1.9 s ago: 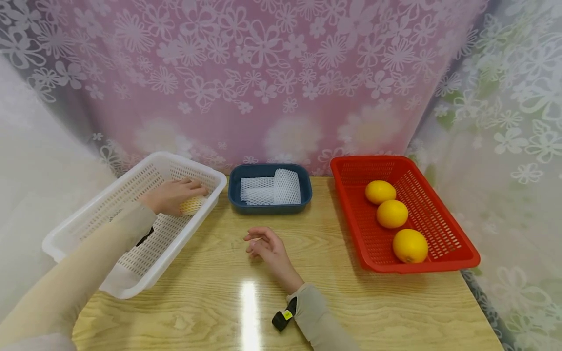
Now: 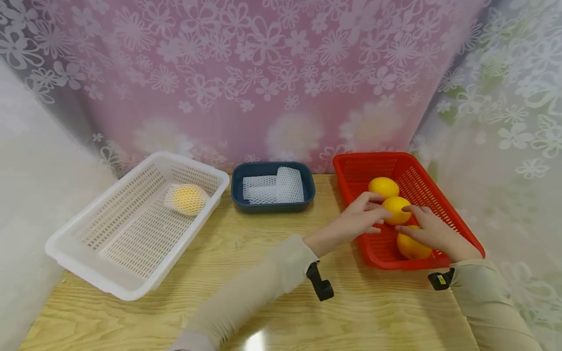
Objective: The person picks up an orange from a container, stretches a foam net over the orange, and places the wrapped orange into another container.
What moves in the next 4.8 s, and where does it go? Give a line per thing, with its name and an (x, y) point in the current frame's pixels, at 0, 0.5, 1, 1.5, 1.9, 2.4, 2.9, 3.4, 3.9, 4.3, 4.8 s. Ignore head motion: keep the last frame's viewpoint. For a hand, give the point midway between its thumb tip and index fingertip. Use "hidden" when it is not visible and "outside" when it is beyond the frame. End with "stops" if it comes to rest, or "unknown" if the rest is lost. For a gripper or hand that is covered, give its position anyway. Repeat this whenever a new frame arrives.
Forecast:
orange: (414, 243) (407, 241) (409, 229) (397, 216) (369, 214) (325, 232) (292, 254) (283, 249) (277, 245) stops
left hand: (394, 206) (409, 219) unknown
right hand: (402, 218) (401, 234) (403, 225) (393, 213) (375, 214) (332, 233) (296, 255) (287, 246) (284, 239) stops

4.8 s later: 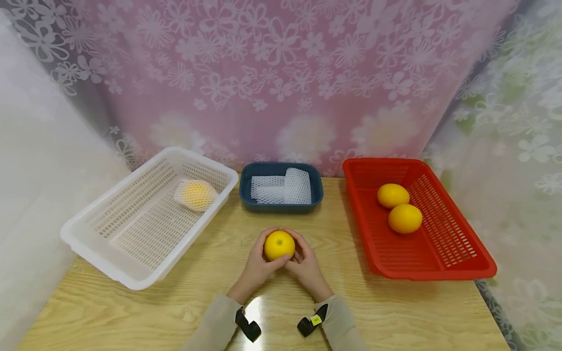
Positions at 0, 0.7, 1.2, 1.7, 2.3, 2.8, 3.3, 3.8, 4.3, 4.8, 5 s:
white foam net: (298, 186) (298, 186) (298, 186) (298, 186) (297, 182) (297, 181) (301, 178) (305, 170) (291, 180) (279, 216) (277, 226)
right hand: (288, 243) (289, 240) (304, 229) (301, 184) (293, 190) (302, 194) (313, 177) (320, 168) (321, 185) (316, 215) (310, 223)

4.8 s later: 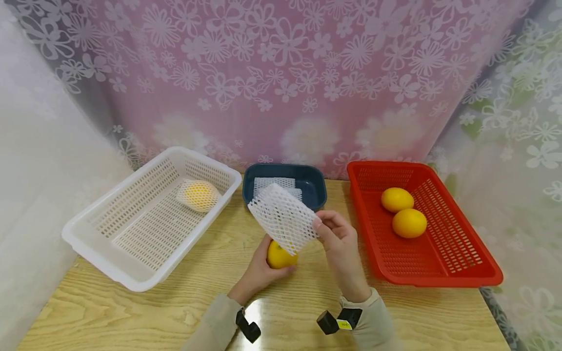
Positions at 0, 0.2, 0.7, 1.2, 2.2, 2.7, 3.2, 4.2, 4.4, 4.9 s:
white foam net: (284, 218) (281, 228) (279, 232) (275, 253) (296, 285) (305, 276) (299, 277) (292, 255) (290, 252) (286, 248)
right hand: (321, 218) (315, 226) (313, 235) (309, 240) (301, 240) (303, 239) (302, 245) (324, 240) (315, 236) (312, 229)

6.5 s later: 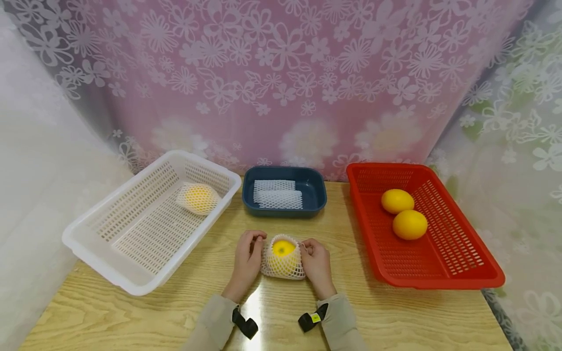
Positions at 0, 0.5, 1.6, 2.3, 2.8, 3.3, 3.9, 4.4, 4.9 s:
orange: (283, 256) (282, 256) (271, 248) (275, 246) (273, 249) (275, 248) (274, 243) stops
white foam net: (284, 258) (284, 259) (274, 255) (277, 251) (274, 253) (276, 251) (276, 246) stops
left hand: (272, 237) (295, 254) (278, 237) (282, 239) (279, 238) (276, 237) (282, 238) (282, 241) (280, 242)
right hand: (305, 245) (304, 246) (290, 243) (294, 238) (292, 239) (295, 237) (295, 239) stops

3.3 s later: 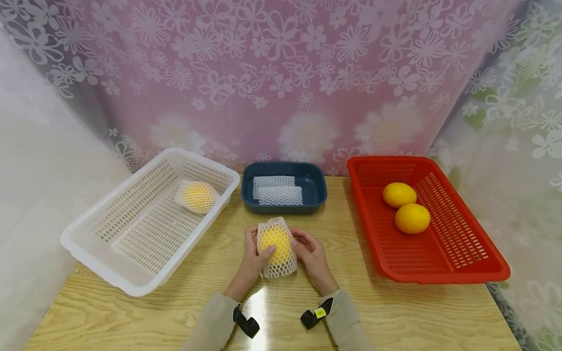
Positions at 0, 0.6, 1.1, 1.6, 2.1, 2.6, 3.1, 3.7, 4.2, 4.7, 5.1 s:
orange: (276, 246) (275, 241) (272, 244) (270, 241) (273, 244) (271, 242) (271, 243) (271, 243) (246, 242) (196, 236) (174, 219)
white foam net: (277, 249) (276, 243) (274, 245) (272, 243) (275, 246) (273, 246) (273, 246) (273, 247) (250, 239) (201, 235) (177, 217)
left hand: (276, 234) (283, 235) (283, 238) (281, 239) (284, 239) (280, 237) (283, 238) (282, 236) (263, 239) (217, 233) (189, 216)
right hand: (296, 234) (295, 236) (293, 237) (292, 238) (294, 236) (292, 238) (295, 236) (298, 236) (295, 239) (278, 240) (251, 241)

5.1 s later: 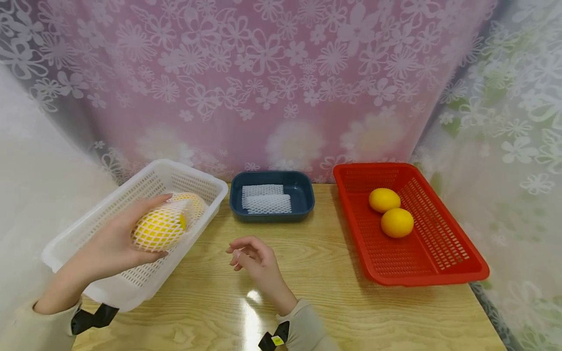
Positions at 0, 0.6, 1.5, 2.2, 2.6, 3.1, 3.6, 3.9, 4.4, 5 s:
orange: (161, 229) (144, 236) (162, 243) stops
white foam net: (163, 227) (147, 237) (162, 243) (159, 243) stops
left hand: (176, 226) (154, 236) (176, 242) (215, 234) (256, 243) (299, 223) (353, 215) (375, 204) (387, 211) (391, 215)
right hand: (239, 249) (195, 278) (180, 286) (231, 255) (286, 238) (380, 209) (406, 205) (398, 211) (391, 225) (390, 219)

